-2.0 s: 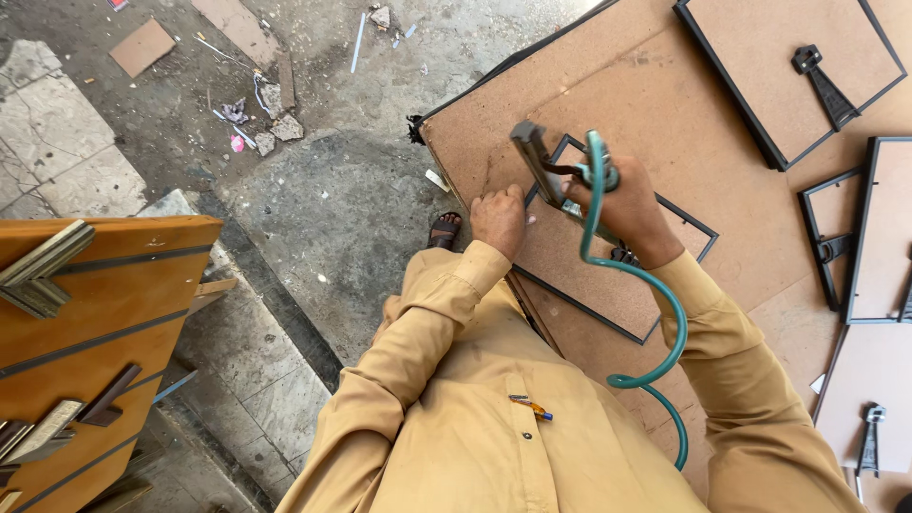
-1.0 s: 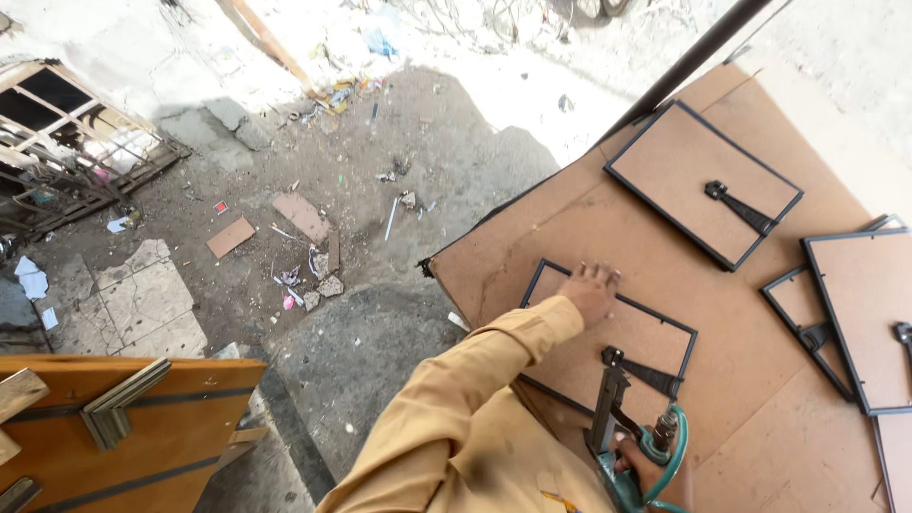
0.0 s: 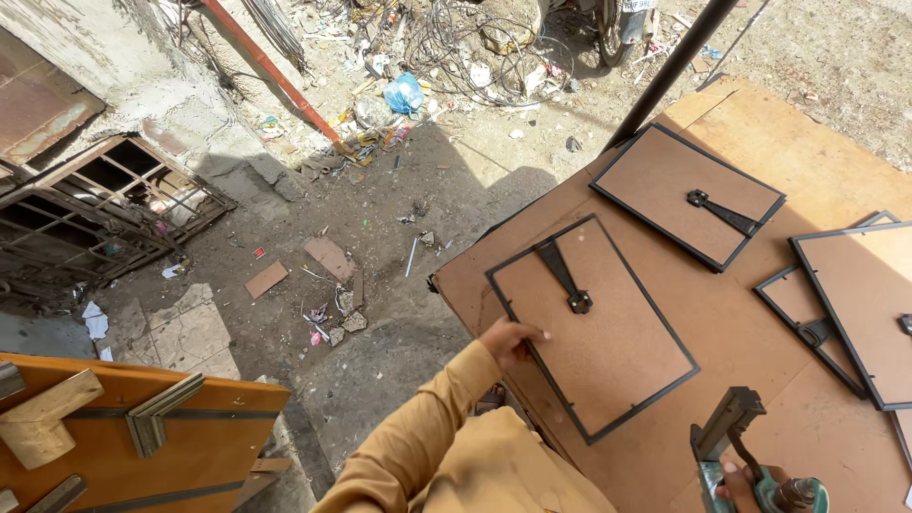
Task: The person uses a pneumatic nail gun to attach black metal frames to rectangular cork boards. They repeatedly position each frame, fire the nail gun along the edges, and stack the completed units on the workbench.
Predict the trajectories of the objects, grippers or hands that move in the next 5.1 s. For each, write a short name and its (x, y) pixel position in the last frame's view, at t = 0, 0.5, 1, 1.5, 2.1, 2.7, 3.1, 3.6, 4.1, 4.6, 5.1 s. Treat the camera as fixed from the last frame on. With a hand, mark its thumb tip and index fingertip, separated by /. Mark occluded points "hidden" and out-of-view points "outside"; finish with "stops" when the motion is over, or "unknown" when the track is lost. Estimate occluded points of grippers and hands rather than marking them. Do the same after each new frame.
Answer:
green pneumatic nail gun: (741, 463) (753, 440) (753, 405) (834, 404) (748, 444) (722, 411) (744, 329) (757, 311) (757, 382) (794, 358) (904, 300)
black picture frame with brown backing: (591, 328) (631, 336) stops
left hand: (546, 331)/(546, 324) (583, 443)/(603, 426) outside/(600, 485) outside/(592, 429) (582, 503)/(627, 403) (645, 383)/(649, 355) (684, 293)/(685, 287) (693, 313)/(699, 301) (691, 317)/(711, 318) (682, 326)/(728, 292) (551, 359)/(622, 278)
right hand: (720, 445)/(734, 460) (713, 490)/(715, 467) (709, 468)/(688, 456) (756, 455)/(750, 453) (686, 497)/(690, 495) (721, 412)/(728, 414) (763, 316)/(762, 322) (774, 289)/(773, 294) (775, 372)/(777, 377) (737, 371)/(744, 374) (781, 334)/(806, 350)

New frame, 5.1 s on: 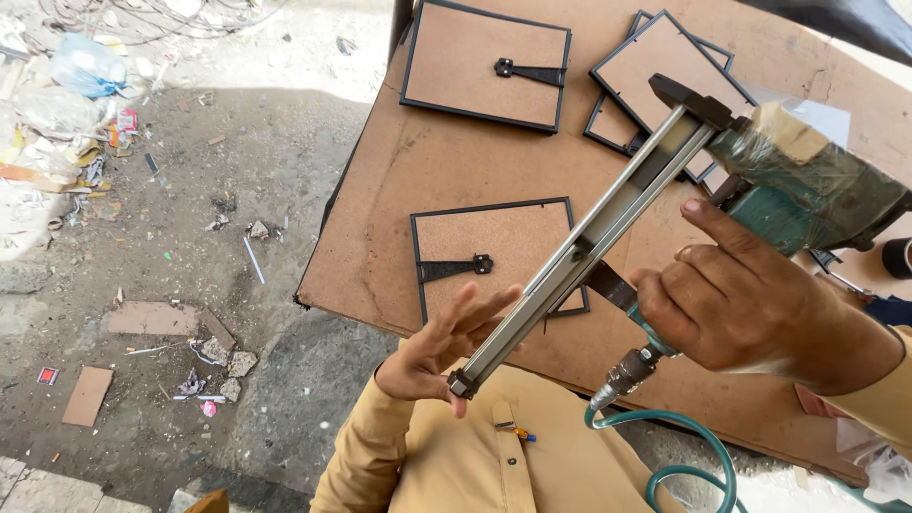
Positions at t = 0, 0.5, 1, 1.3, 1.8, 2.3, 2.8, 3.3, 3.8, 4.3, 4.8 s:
green pneumatic nail gun: (720, 200) (642, 285) (515, 275) (497, 222) (482, 210) (495, 222) (477, 215) (567, 183) (646, 216) (626, 277) (540, 251)
left hand: (458, 417)/(477, 287) (500, 418)/(531, 304) (471, 264)/(479, 248) (448, 217)/(445, 205) (460, 228)/(452, 212) (459, 225)/(443, 209) (435, 230)/(438, 198) (420, 355)/(437, 277) (459, 379)/(478, 288) (474, 375)/(507, 277) (467, 234)/(466, 223)
right hand: (638, 274)/(663, 281) (596, 354)/(599, 352) (518, 296)/(528, 289) (497, 211)/(501, 219) (476, 189)/(482, 194) (499, 209)/(504, 212) (472, 231)/(484, 231) (528, 242)/(536, 248) (581, 281)/(602, 288) (564, 340)/(568, 337) (539, 239)/(544, 241)

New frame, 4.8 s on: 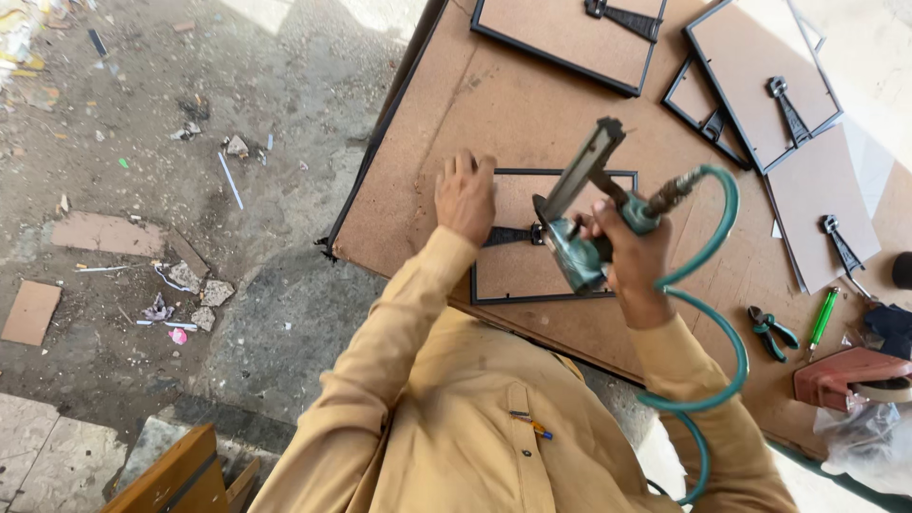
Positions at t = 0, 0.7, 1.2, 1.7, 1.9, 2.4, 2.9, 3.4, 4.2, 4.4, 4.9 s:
green pneumatic nail gun: (591, 221) (539, 167) (573, 202) (673, 207) (767, 245) (895, 323) (776, 340) (766, 323) (505, 242) (480, 249) (532, 247)
left hand: (491, 184)/(491, 171) (491, 167)/(486, 151) (480, 168)/(467, 148) (543, 341)/(538, 298) (529, 418)/(533, 306) (570, 471)/(596, 367) (583, 443)/(590, 338) (551, 369)/(548, 289) (456, 270)/(453, 268) (459, 272)/(454, 269) (468, 270)/(450, 261)
right hand: (594, 207)/(598, 210) (535, 141)/(540, 144) (576, 196)/(583, 197) (629, 266)/(631, 270) (693, 298)/(707, 306) (774, 373)/(800, 385) (709, 407)/(726, 408) (702, 398)/(709, 394) (514, 253)/(525, 253) (492, 264)/(508, 260) (534, 256)/(540, 250)

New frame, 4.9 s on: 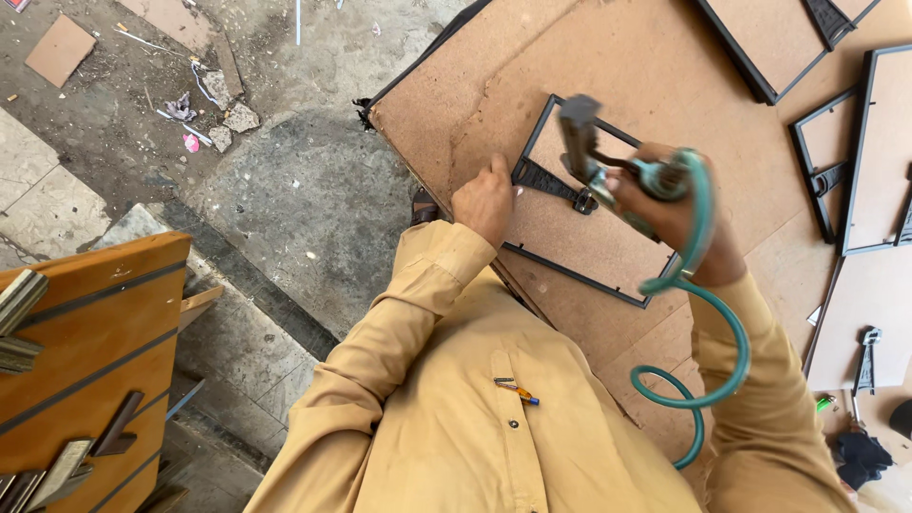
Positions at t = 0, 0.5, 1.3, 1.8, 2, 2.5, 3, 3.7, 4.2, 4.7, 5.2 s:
green pneumatic nail gun: (610, 174) (656, 207) outside (890, 345) (804, 350) (599, 181) (542, 146) (638, 231) (627, 334) (623, 331) (626, 347)
black picture frame with brown backing: (598, 207) (598, 207) (598, 207) (598, 207) (598, 207) (598, 207) (598, 207) (598, 207) (598, 207) (606, 208) (696, 201)
left hand: (511, 191)/(498, 175) (543, 299)/(551, 206) (491, 422)/(558, 313) (523, 442)/(596, 300) (546, 419)/(583, 247) (520, 208)/(493, 193) (494, 194)/(490, 190) (530, 196)/(521, 160) (547, 169)/(529, 163) (615, 160)/(614, 131) (690, 147)/(711, 131)
right hand: (608, 183)/(616, 181) (622, 259)/(633, 253) (793, 343)/(823, 370) (726, 376)/(753, 394) (697, 385)/(709, 389) (602, 203)/(612, 204) (546, 173)/(561, 171) (634, 252)/(640, 256) (624, 333)/(626, 339) (628, 324)/(632, 332) (630, 340)/(627, 344)

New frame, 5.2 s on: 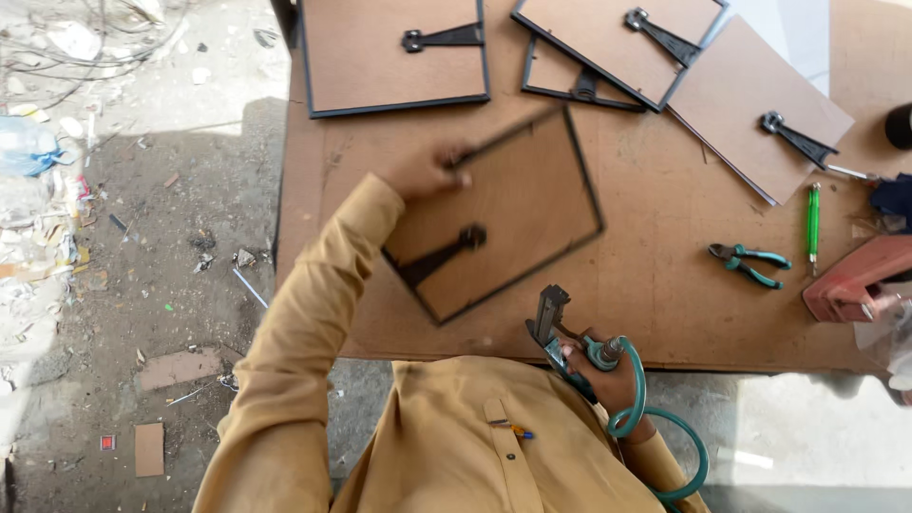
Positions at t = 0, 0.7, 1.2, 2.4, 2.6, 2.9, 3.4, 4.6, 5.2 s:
green pneumatic nail gun: (570, 353) (575, 345) (590, 172) (655, 332) (633, 327) (619, 316) (704, 357) (655, 381) (763, 331)
black picture frame with brown backing: (494, 217) (598, 12) (632, 3) stops
black picture frame with brown backing: (395, 46) (395, 46) (392, 22) (470, 257) (468, 287) (448, 337) stops
left hand: (470, 178)/(479, 151) outside (334, 37)/(289, 31) (423, 327)/(423, 314) (436, 370)/(434, 356) (462, 460)/(425, 368) outside outside outside
right hand: (566, 346)/(571, 349) (587, 330)/(588, 329) (598, 177)/(600, 182) (665, 323)/(674, 328) (631, 344)/(642, 338) (598, 378)/(598, 379) (623, 431)/(643, 438) (600, 469)/(620, 468) (781, 453)/(752, 451)

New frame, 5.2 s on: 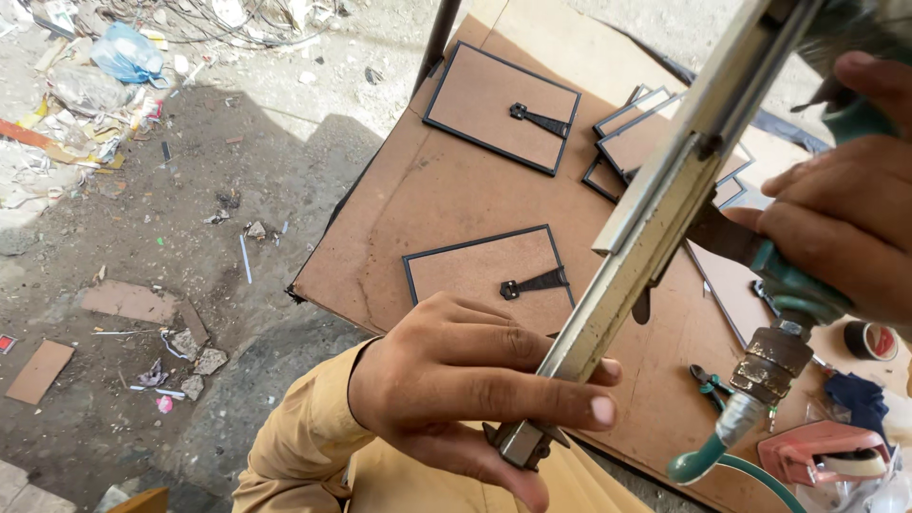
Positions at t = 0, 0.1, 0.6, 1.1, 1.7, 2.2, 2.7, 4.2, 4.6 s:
green pneumatic nail gun: (784, 157) (812, 135) (856, 113) (845, 126) (873, 142) (794, 141) (624, 245) (609, 213) (619, 222)
left hand: (518, 501)/(582, 398) (521, 465)/(570, 393) (512, 454)/(542, 290) (481, 453)/(561, 272) (470, 448)/(566, 266) (549, 316)/(565, 165) (550, 212)/(562, 198) (544, 214)/(534, 198) (531, 289)/(545, 253)
right hand: (774, 260)/(764, 234) (797, 257)/(796, 242) (839, 238)/(849, 218) (863, 189)/(878, 170) (886, 191)/(892, 180) (717, 262)/(732, 244) (622, 263)/(634, 258) (604, 207)/(608, 211) (595, 265)/(598, 261)

